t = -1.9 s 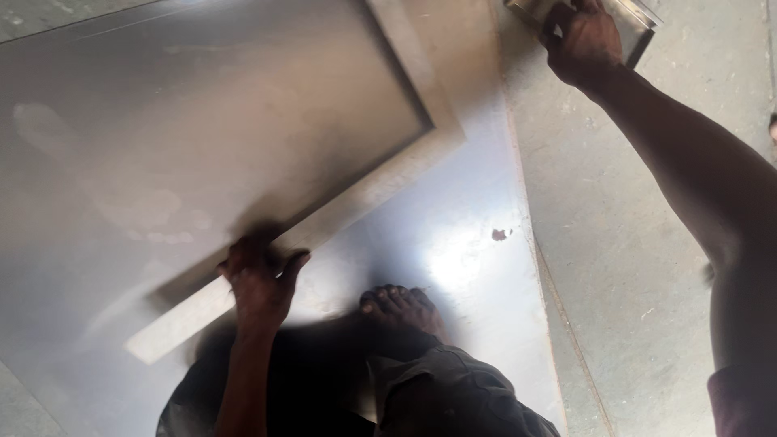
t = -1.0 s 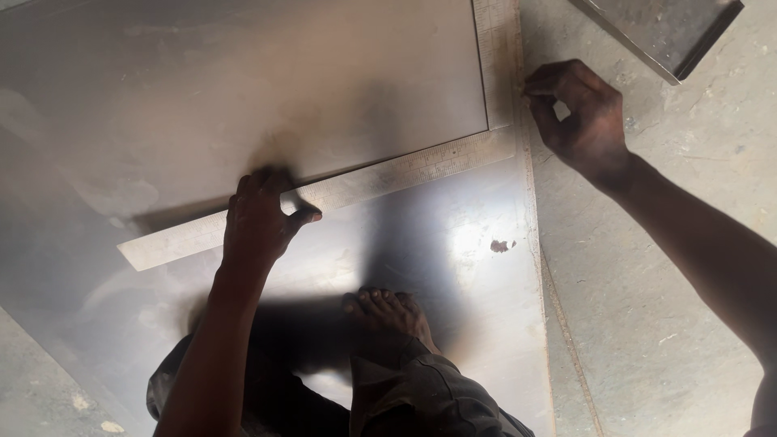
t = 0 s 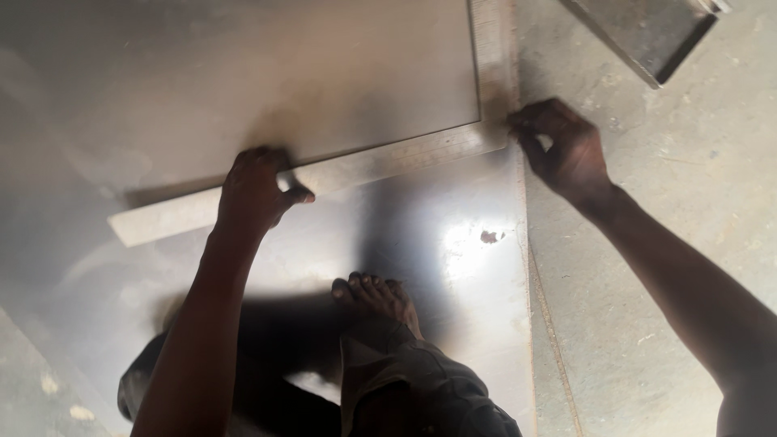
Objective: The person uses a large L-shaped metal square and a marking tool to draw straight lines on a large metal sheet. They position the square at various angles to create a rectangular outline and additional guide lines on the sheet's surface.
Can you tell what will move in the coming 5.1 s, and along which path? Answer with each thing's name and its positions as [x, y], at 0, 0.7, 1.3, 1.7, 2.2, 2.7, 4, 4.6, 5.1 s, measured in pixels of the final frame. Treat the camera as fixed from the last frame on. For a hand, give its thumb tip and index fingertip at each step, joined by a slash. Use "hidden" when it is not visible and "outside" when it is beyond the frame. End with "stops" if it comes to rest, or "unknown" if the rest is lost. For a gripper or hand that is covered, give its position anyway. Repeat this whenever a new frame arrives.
L-shaped metal square: [370, 165] [371, 166] [371, 166] [371, 167] [372, 166] [370, 164] [368, 167] [315, 179] [408, 32]
small yellowish marking tool: [512, 125] [450, 169] [447, 169] [446, 170] [445, 169] hidden hidden [417, 204] hidden
left hand: [313, 202]/[291, 178] [313, 200]/[285, 166] [313, 200]/[282, 166] [312, 202]/[284, 177] [314, 201]/[282, 168] [314, 198]/[280, 160] [313, 202]/[286, 168] [254, 217]/[223, 174] [443, 131]/[395, 118]
right hand: [515, 125]/[512, 124] [456, 173]/[453, 168] [453, 173]/[451, 166] [453, 174]/[451, 167] [455, 172]/[448, 167] [457, 166]/[450, 167] [452, 253]/[444, 222] [429, 213]/[428, 204] [437, 255]/[468, 220]

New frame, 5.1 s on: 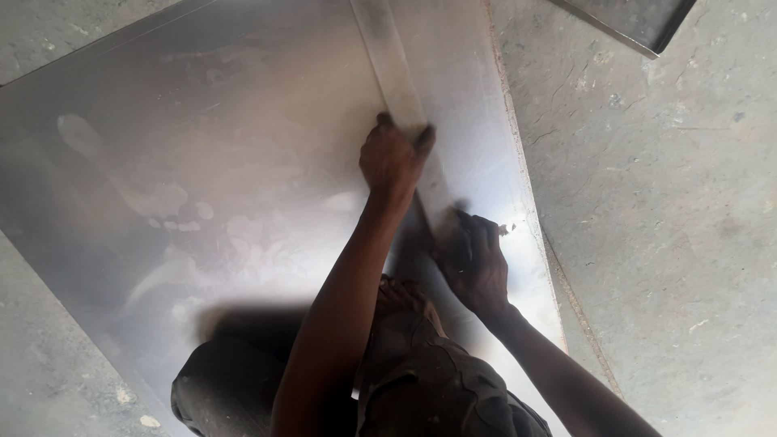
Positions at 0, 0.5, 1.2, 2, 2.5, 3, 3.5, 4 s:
L-shaped metal square: [382, 49] [378, 1] [390, 14] outside outside [383, 11] outside [283, 39]
small yellowish marking tool: hidden hidden hidden [490, 150] outside hidden hidden hidden
left hand: [433, 133]/[388, 127] [415, 59]/[367, 8] [413, 65]/[376, 7] [414, 64]/[373, 10] [407, 60]/[371, 6] [404, 58]/[372, 10] [400, 59]/[354, 13] [280, 215]/[242, 224]
right hand: [436, 250]/[460, 213] [435, 244]/[465, 212] [436, 242]/[464, 211] [499, 155]/[500, 130] outside [462, 197]/[456, 177] [430, 253]/[456, 210] [394, 246]/[387, 234]

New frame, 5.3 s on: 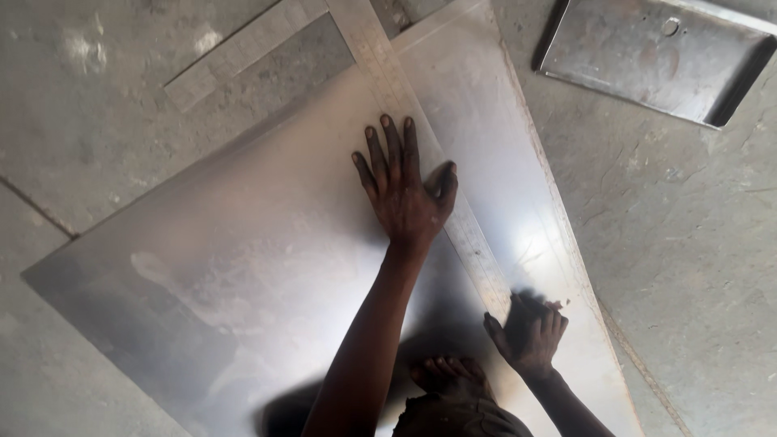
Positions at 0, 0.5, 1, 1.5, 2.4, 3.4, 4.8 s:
L-shaped metal square: [396, 100] [407, 111] [399, 100] [399, 100] [397, 95] [404, 105] [365, 313]
small yellowish marking tool: hidden hidden hidden hidden [516, 163] hidden [444, 313]
left hand: [452, 166]/[406, 124] [451, 157]/[407, 120] [454, 154]/[409, 114] [460, 153]/[413, 111] [449, 158]/[410, 115] [440, 153]/[407, 117] [280, 369]/[257, 335]
right hand: [485, 319]/[519, 294] [486, 311]/[518, 291] [488, 313]/[517, 291] [485, 310]/[514, 287] [525, 169]/[519, 159] [542, 330]/[523, 306] [453, 320]/[451, 306]

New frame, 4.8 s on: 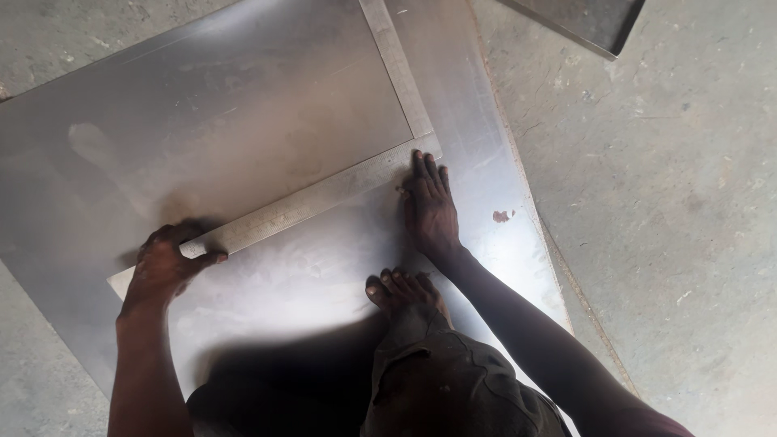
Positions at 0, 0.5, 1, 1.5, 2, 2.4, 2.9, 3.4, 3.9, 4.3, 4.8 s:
L-shaped metal square: [325, 194] [311, 202] [332, 191] [315, 195] [316, 195] [315, 196] [314, 194] [320, 198] [321, 199] [190, 250] [186, 259]
small yellowish marking tool: [402, 189] [345, 215] [284, 243] [290, 231] [290, 229] [299, 225] [298, 223] [305, 228] [325, 229] [326, 237] [327, 249]
left hand: [228, 260]/[206, 226] [207, 273]/[193, 256] [221, 257]/[198, 233] [219, 258]/[196, 241] [220, 259]/[197, 245] [221, 258]/[198, 245] [222, 256]/[199, 239] [224, 259]/[200, 240] [224, 257]/[199, 237] [112, 302]/[72, 279] [134, 305]/[112, 281]
right hand: [410, 194]/[408, 183] [379, 207]/[377, 199] [292, 250]/[283, 243] [297, 236]/[289, 228] [297, 233]/[291, 228] [306, 231]/[298, 222] [306, 222]/[302, 224] [312, 234]/[305, 229] [338, 248]/[335, 255] [311, 256]/[311, 251] [332, 250]/[322, 244]

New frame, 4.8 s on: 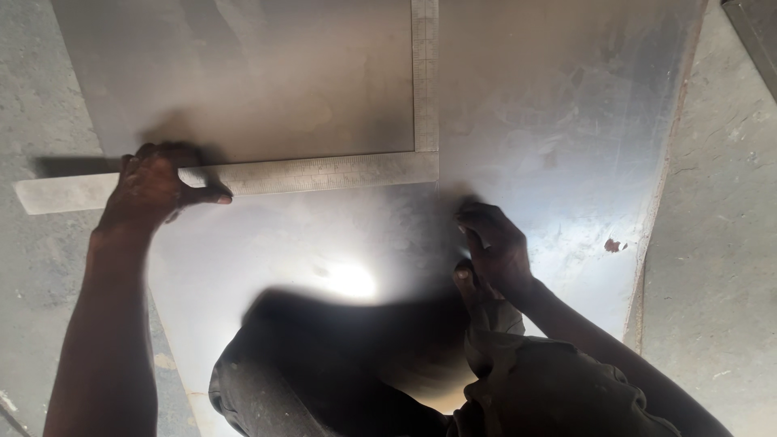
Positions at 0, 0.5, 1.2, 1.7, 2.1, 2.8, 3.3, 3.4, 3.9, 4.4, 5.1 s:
small yellowish marking tool: [461, 222] [443, 212] [372, 192] [371, 190] [378, 237] [363, 193] [373, 197] [374, 197] [373, 191] [366, 192] [366, 194]
right hand: [464, 224]/[460, 215] [446, 220]/[444, 205] [374, 202]/[376, 190] [377, 197]/[376, 192] [383, 249]/[382, 240] [364, 200]/[364, 191] [380, 251]/[382, 250] [377, 216]/[376, 209] [383, 202]/[378, 200] [368, 199]/[367, 192] [384, 275]/[381, 273]

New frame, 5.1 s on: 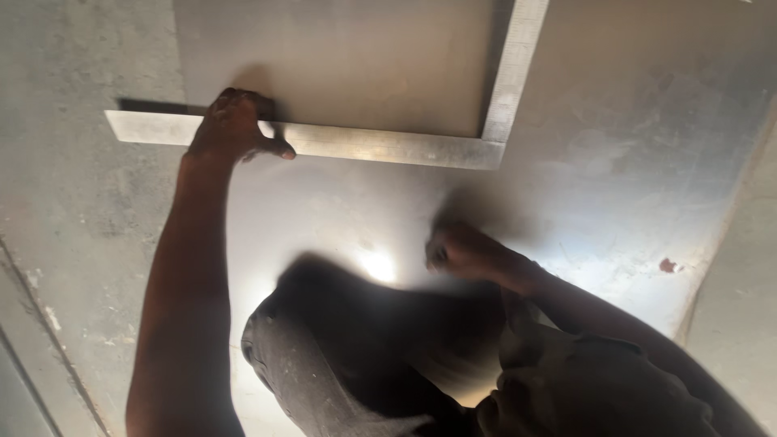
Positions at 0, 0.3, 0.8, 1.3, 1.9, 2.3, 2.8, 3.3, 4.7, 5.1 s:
L-shaped metal square: [367, 144] [365, 146] [365, 147] [362, 144] [362, 143] [365, 142] [363, 144] [361, 144] [363, 153] [360, 160]
small yellowish marking tool: [434, 171] [434, 172] [431, 173] [429, 173] [422, 168] [430, 179] [423, 172] [439, 194] hidden hidden
right hand: [431, 258]/[428, 255] [433, 178]/[436, 169] [439, 240]/[438, 239] [429, 183]/[430, 172] [428, 175]/[428, 174] [428, 192]/[429, 186] [430, 193]/[428, 193] [443, 199]/[441, 190] [516, 244]/[469, 211] [562, 194]/[533, 163]

